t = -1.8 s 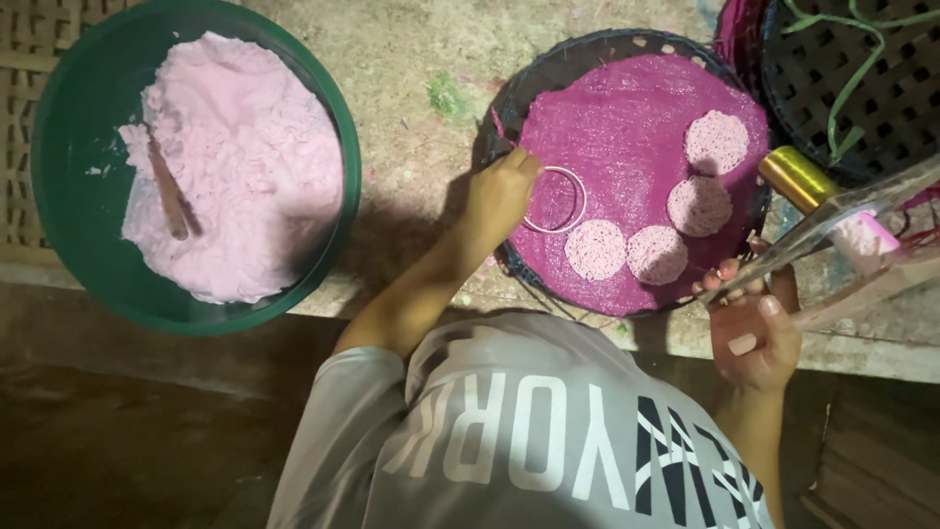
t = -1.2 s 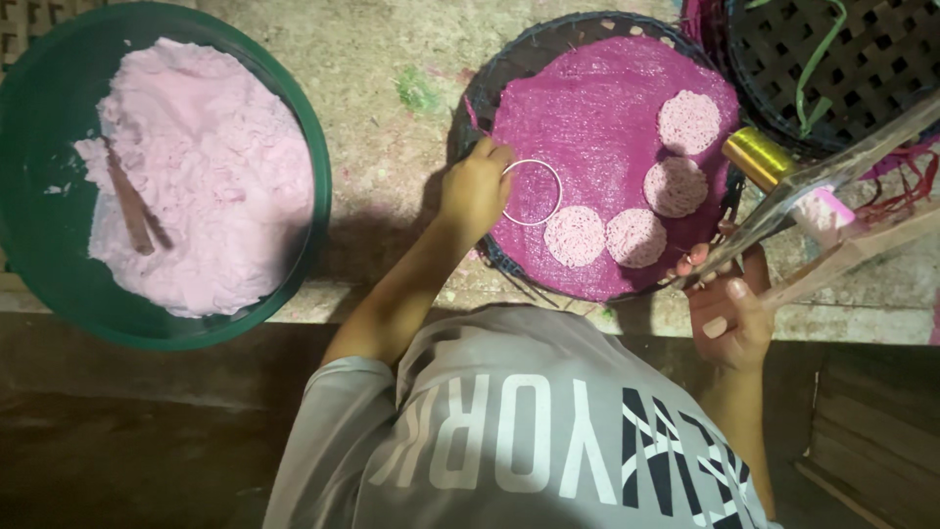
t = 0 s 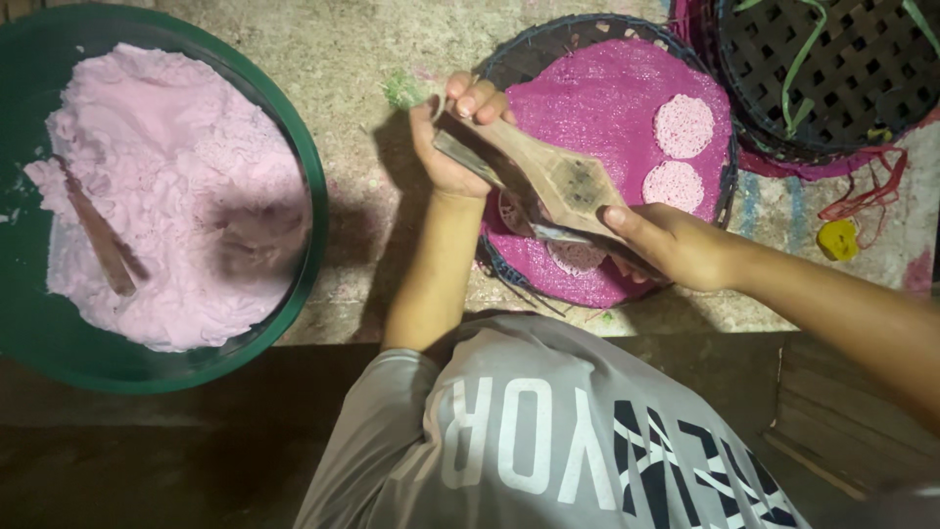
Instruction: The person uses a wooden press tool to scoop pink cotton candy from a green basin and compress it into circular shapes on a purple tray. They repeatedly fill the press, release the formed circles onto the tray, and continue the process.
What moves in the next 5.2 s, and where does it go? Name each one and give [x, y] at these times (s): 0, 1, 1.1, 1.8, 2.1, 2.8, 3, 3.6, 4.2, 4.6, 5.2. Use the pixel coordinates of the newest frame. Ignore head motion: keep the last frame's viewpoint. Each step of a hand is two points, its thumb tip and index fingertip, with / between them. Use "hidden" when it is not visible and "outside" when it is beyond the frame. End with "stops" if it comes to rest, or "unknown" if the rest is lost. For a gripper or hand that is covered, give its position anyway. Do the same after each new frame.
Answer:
wooden press with brass cylinder: [561, 188] [579, 173] [572, 169] [655, 172] [753, 204] [789, 235] [780, 208] [646, 151] [662, 145] [663, 171] [786, 214]
white plastic ring mold: [526, 209] [526, 209] [526, 209] [526, 209] [540, 197] [619, 170] [634, 173] stops
left hand: [429, 99]/[452, 99] [465, 76]/[488, 79] [464, 70]/[487, 71] [522, 200]/[527, 122] [530, 237]/[545, 151] [594, 210]/[620, 121] [626, 175]/[627, 85] [529, 29]/[564, 66] [576, 28]/[585, 61] [581, 63]/[592, 88] [601, 214]/[625, 128]
right hand: [612, 208]/[621, 263] [622, 201]/[626, 228] [622, 201]/[613, 218] [719, 260]/[650, 229] [785, 293]/[722, 238] [817, 319]/[764, 258] [818, 285]/[740, 255] [700, 179]/[692, 220] [704, 174]/[701, 193] [707, 192]/[703, 223] [820, 275]/[743, 274]

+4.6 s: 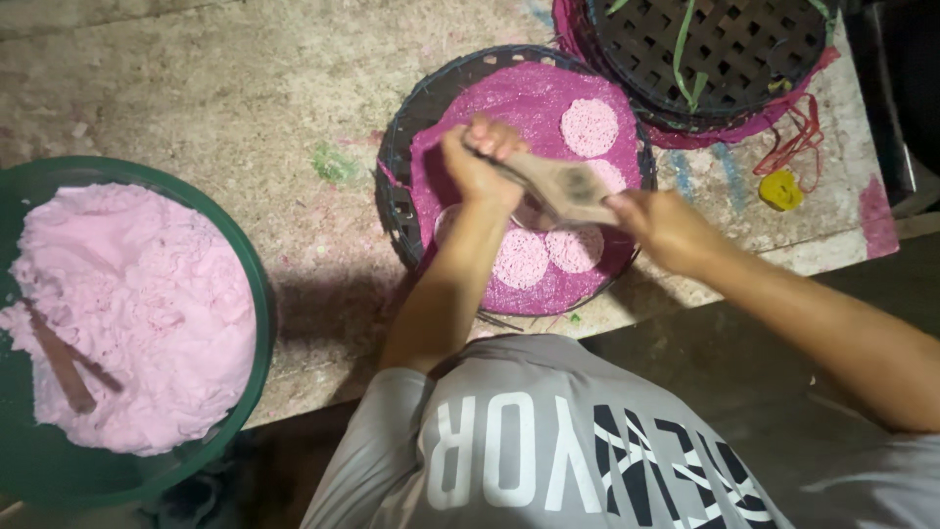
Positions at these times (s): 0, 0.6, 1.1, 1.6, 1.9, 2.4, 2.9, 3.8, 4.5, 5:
wooden press with brass cylinder: [566, 188] [691, 195] [626, 214] [552, 441] [537, 382] [503, 221] [433, 191] [288, 275] outside outside
wooden spatula: [62, 364] [62, 364] [62, 364] [62, 364] [62, 364] [62, 364] [62, 364] [62, 364] [142, 297] [189, 259]
left hand: [462, 116]/[478, 134] [531, 239]/[524, 158] [586, 251]/[598, 161] [576, 407]/[564, 392] [478, 382]/[492, 342] [490, 263]/[502, 253] [456, 211]/[424, 163] [314, 236]/[228, 206] outside outside
right hand: [610, 196]/[621, 223] [736, 244]/[677, 259] [654, 284]/[654, 267] [642, 437]/[664, 394] [684, 442]/[682, 400] [671, 199]/[680, 136] [655, 205]/[642, 173] [537, 239]/[515, 223] outside [243, 241]/[237, 234]

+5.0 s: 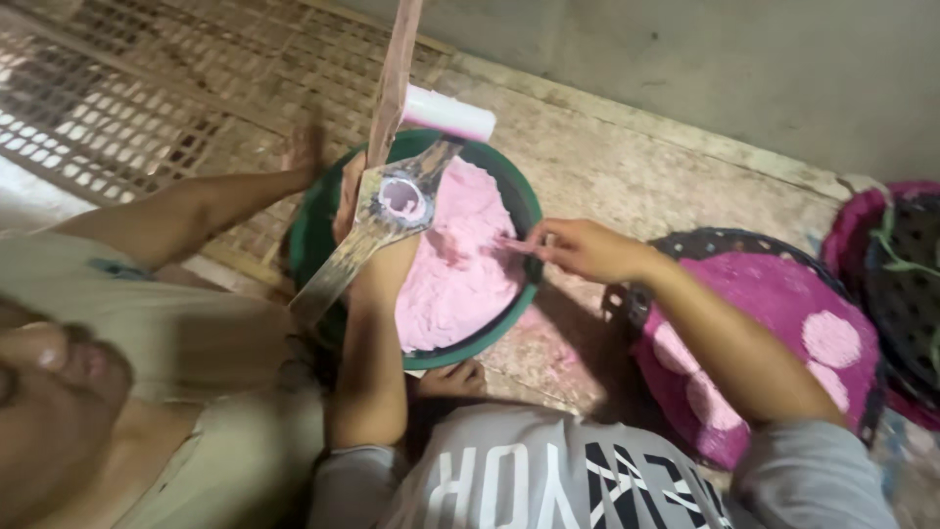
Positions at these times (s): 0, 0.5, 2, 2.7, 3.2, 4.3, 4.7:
wooden press with brass cylinder: [399, 188] [652, 260] [724, 222] [747, 273] [720, 271] [715, 226] [695, 242]
wooden spatula: [514, 245] [683, 296] [737, 323] [836, 332] [829, 323] [754, 304] [567, 267]
left hand: [424, 184]/[379, 158] [650, 280]/[656, 262] [733, 236]/[718, 188] [740, 274]/[743, 229] [728, 282]/[723, 254] [724, 244]/[695, 201] [682, 276]/[685, 280]
right hand: [544, 256]/[536, 251] [722, 327]/[693, 297] [753, 365]/[761, 320] [838, 336]/[813, 314] [924, 389]/[897, 342] [764, 337]/[769, 296] [626, 313]/[646, 242]

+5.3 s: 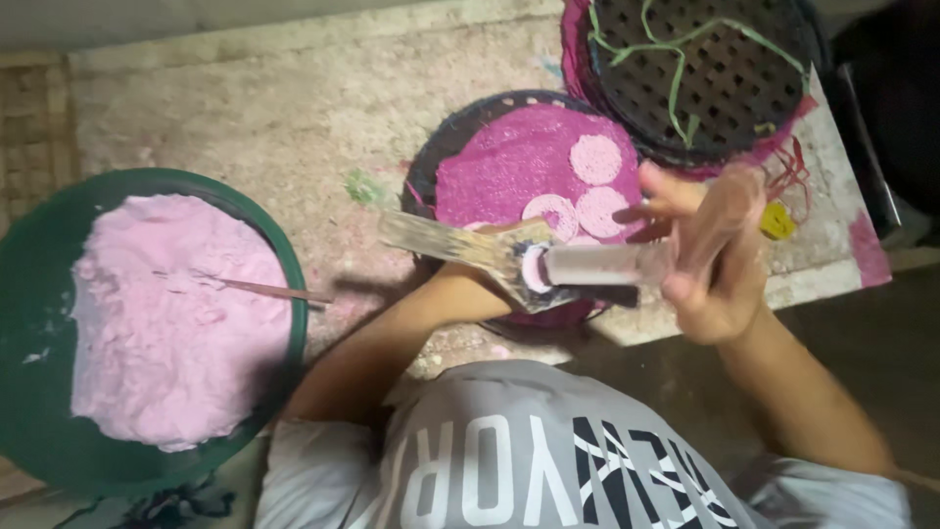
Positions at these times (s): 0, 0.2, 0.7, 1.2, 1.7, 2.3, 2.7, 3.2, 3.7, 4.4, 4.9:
wooden press with brass cylinder: [580, 264] [580, 284] [616, 211] [591, 220] [599, 211] [653, 213] [693, 239] [717, 240] [715, 237] [696, 234] [615, 213]
white plastic ring mold: [549, 219] [549, 219] [549, 219] [549, 219] [549, 219] [549, 219] [543, 225] [542, 223] [470, 190] [497, 228] [498, 233]
left hand: [542, 282]/[551, 260] [566, 278]/[567, 258] [563, 229]/[621, 125] [496, 134]/[515, 137] [507, 109]/[544, 108] [518, 250]/[520, 220] [546, 274]/[535, 204] [547, 262]/[532, 195] [441, 215]/[417, 192] [503, 267]/[480, 194] [503, 185]/[490, 143]
right hand: [664, 283]/[711, 222] [624, 319]/[638, 292] [711, 244]/[625, 256] [640, 255]/[628, 295] [650, 241]/[621, 278] [696, 256]/[637, 252] [730, 300]/[658, 274] [748, 304]/[673, 278] [747, 300]/[672, 276] [728, 299]/[659, 271] [659, 258]/[606, 256]

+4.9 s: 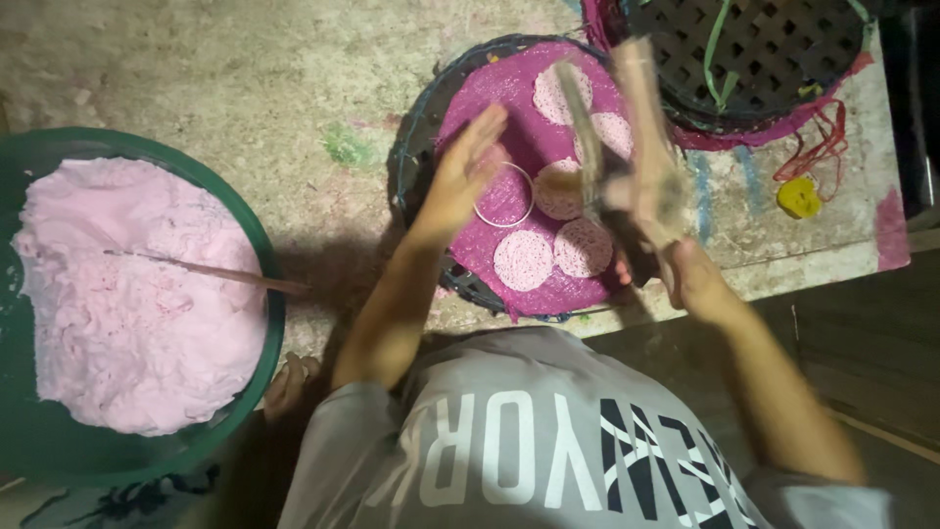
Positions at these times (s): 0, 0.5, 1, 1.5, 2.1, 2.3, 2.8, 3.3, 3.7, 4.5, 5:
wooden press with brass cylinder: [634, 184] [530, 183] [541, 173] [517, 188] [536, 166] [545, 161] [632, 144] [704, 187] [724, 181] [751, 212] [757, 224]
white plastic ring mold: [502, 194] [502, 194] [502, 194] [502, 194] [502, 194] [502, 194] [502, 194] [510, 200] [522, 116] [526, 120] [253, 54]
left hand: [512, 149]/[499, 92] [381, 93]/[411, 111] [414, 98]/[432, 107] [398, 105]/[416, 115] [415, 79]/[437, 89] [431, 97]/[468, 99] [453, 203]/[467, 170] [501, 237]/[493, 140] [513, 158]/[497, 47] [510, 153]/[515, 132] [293, 131]/[287, 114]
right hand: [680, 242]/[618, 229] [591, 192]/[595, 241] [585, 191]/[616, 231] [561, 204]/[584, 240] [579, 185]/[588, 211] [586, 191]/[584, 215] [664, 200]/[615, 198] [718, 245]/[670, 213] [744, 241]/[691, 206] [761, 270]/[699, 242] [769, 276]/[712, 253]

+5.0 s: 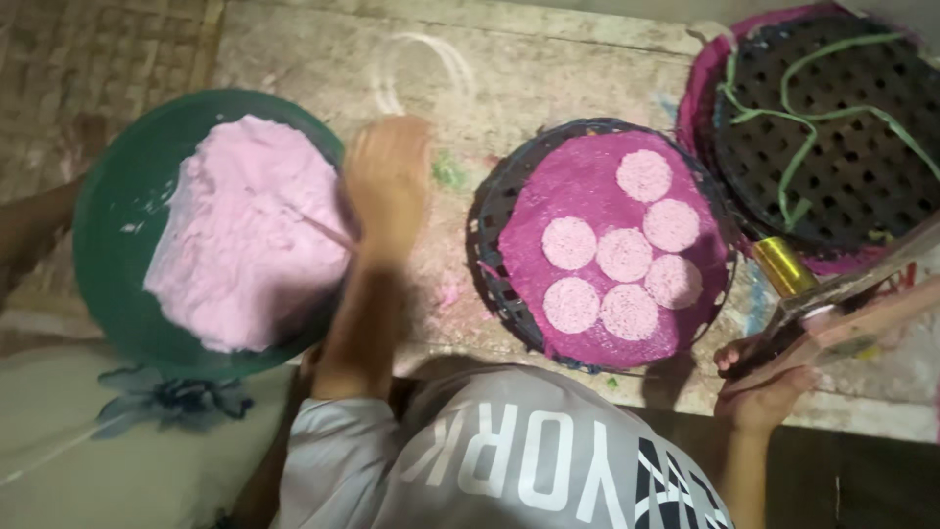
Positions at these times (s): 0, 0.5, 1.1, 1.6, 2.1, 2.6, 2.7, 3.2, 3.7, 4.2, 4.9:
wooden press with brass cylinder: [815, 320] [760, 298] [814, 331] [810, 305] [779, 290] [801, 293] [781, 256] [840, 158] [820, 152] [809, 168] [766, 213]
white plastic ring mold: [421, 81] [409, 119] [580, 180] [292, 158] [321, 153] [514, 139] [576, 157] [641, 207] [574, 166] [574, 194] [566, 208]
left hand: [422, 146]/[421, 133] [413, 167]/[415, 158] [582, 210]/[581, 192] [283, 162]/[286, 143] [299, 176]/[303, 168] [479, 165]/[483, 159] [546, 192]/[553, 188] [604, 232]/[615, 233] [563, 193]/[571, 189] [563, 179]/[563, 163] [496, 177]/[504, 162]
right hand: [824, 377]/[766, 345] [772, 358]/[722, 319] [818, 387]/[768, 348] [817, 359]/[755, 328] [791, 352]/[739, 314] [770, 345]/[748, 328] [760, 305]/[776, 304] [751, 191]/[759, 176] [768, 193]/[837, 165] [789, 219]/[835, 213] [800, 280]/[736, 266]

